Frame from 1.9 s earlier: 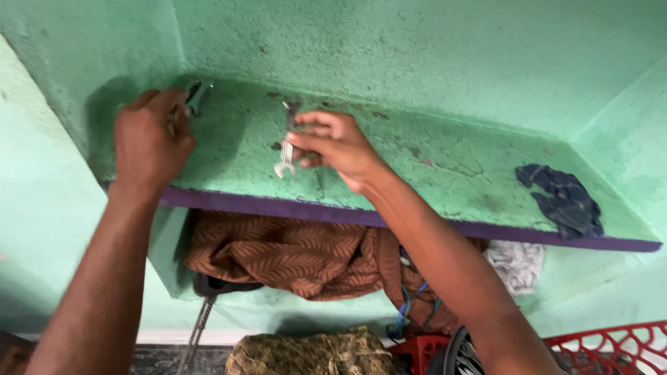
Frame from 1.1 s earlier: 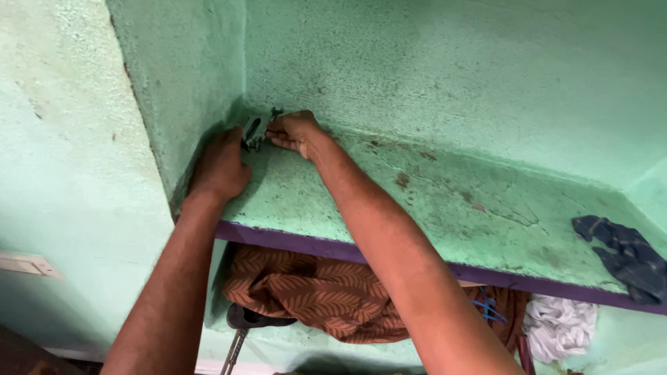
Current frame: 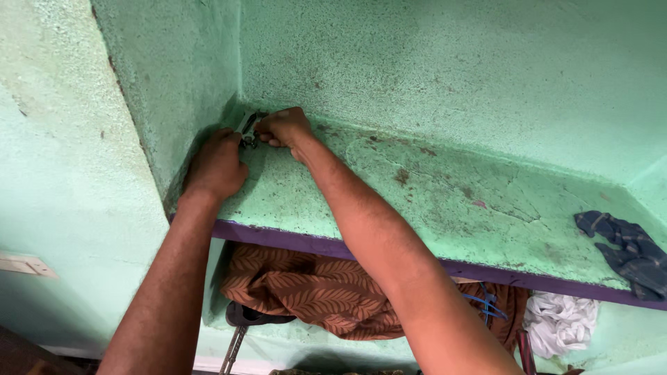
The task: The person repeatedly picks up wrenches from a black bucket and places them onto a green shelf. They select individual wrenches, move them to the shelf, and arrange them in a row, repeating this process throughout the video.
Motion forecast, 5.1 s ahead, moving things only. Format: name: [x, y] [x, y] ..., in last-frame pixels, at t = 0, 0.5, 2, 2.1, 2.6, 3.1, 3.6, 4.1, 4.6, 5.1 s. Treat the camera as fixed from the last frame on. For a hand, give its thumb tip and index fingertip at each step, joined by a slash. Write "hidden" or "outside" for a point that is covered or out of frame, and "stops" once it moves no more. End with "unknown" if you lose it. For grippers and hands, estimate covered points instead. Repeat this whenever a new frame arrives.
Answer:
small silver open-end wrench: [254, 128] [261, 140] stops
left hand: [236, 164]/[239, 138] [235, 162]/[239, 134] [318, 247]/[315, 231] [331, 260]/[333, 240] [440, 333]/[440, 327] outside outside outside outside outside
right hand: [257, 125]/[259, 127] [286, 124]/[280, 114] [334, 257]/[331, 221] [342, 266]/[340, 232] [458, 363]/[454, 342] outside outside outside outside outside

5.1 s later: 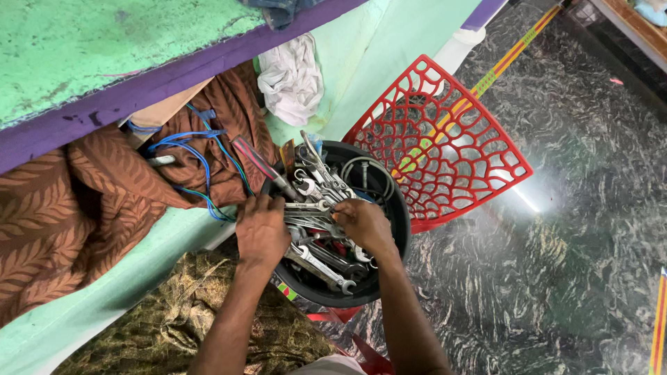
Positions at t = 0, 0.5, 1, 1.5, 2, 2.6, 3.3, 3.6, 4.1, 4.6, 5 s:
dark steel open-end wrench: [304, 206] [306, 216] [302, 221] [300, 218] [277, 210] outside outside outside hidden hidden hidden
left hand: [279, 227]/[278, 208] [280, 234]/[279, 214] [286, 250]/[282, 233] [289, 256]/[285, 241] [273, 261]/[268, 237] [82, 293]/[65, 264] unknown
right hand: [338, 220]/[337, 211] [346, 212]/[339, 204] [341, 200]/[330, 186] [317, 211]/[311, 205] [287, 212]/[277, 190] [52, 252]/[12, 148] outside outside outside outside outside

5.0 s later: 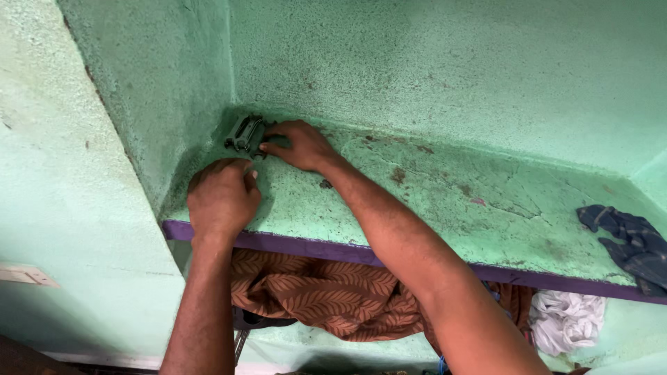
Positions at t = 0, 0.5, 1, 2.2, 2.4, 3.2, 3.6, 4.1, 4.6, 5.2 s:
left hand: [250, 178]/[248, 166] [252, 177]/[249, 169] [256, 176]/[256, 170] [469, 356]/[477, 332] outside/[529, 374] outside/[511, 374] outside/[502, 374] outside outside outside
right hand: [263, 149]/[266, 137] [260, 149]/[265, 135] [293, 142]/[289, 137] outside/[477, 345] outside outside outside outside outside outside

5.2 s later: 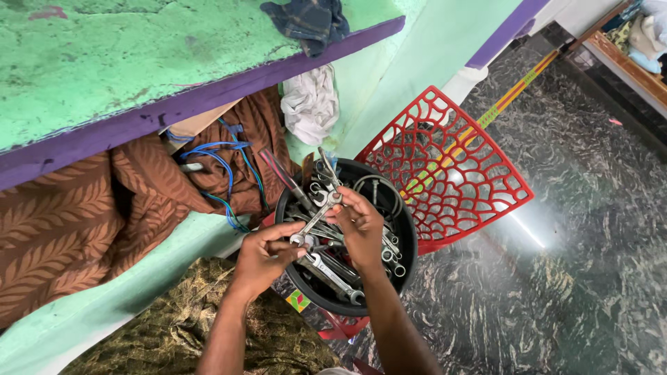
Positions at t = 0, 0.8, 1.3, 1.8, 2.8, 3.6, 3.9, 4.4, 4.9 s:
short shiny open-end wrench: [316, 218] [279, 208] [205, 213] outside hidden hidden hidden hidden hidden
left hand: [301, 253]/[303, 224] [274, 250]/[267, 225] [221, 262]/[198, 237] [85, 289]/[29, 268] outside unknown
right hand: [336, 207]/[339, 188] [295, 196]/[300, 162] [221, 205]/[225, 148] [52, 243]/[41, 133] unknown

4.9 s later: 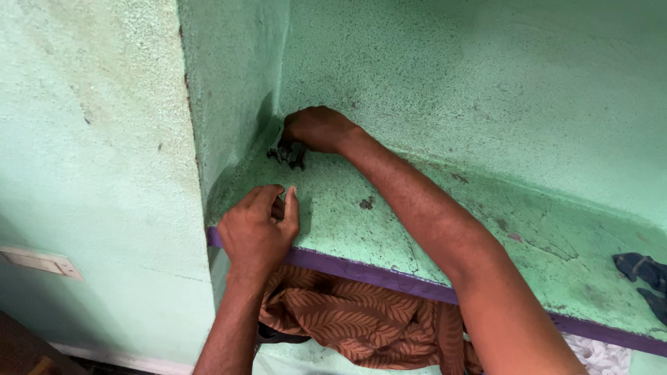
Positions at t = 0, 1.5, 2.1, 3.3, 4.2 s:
short shiny open-end wrench: [289, 146] [320, 169] hidden hidden hidden
left hand: [291, 191]/[281, 192] [398, 300]/[384, 268] outside outside outside
right hand: [298, 141]/[286, 143] [403, 301]/[403, 276] outside outside outside

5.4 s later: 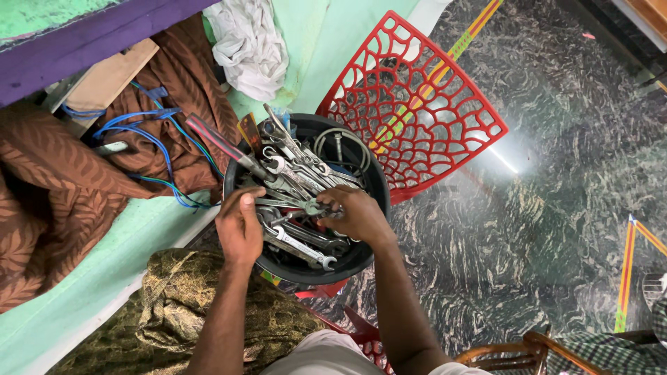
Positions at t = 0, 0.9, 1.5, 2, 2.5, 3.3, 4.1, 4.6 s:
worn silver open-end wrench: hidden hidden hidden [332, 195] [325, 184] [346, 170] [143, 204] outside
left hand: [247, 194]/[260, 191] [253, 195]/[261, 194] [253, 195]/[260, 194] [252, 195]/[259, 196] [244, 196]/[256, 191] [289, 205]/[280, 188] [184, 285]/[140, 264] unknown
right hand: [321, 225]/[319, 197] [342, 217]/[337, 201] [337, 210]/[332, 200] [329, 196]/[330, 180] [330, 182]/[331, 164] [364, 156]/[369, 137] [175, 228]/[161, 191] outside

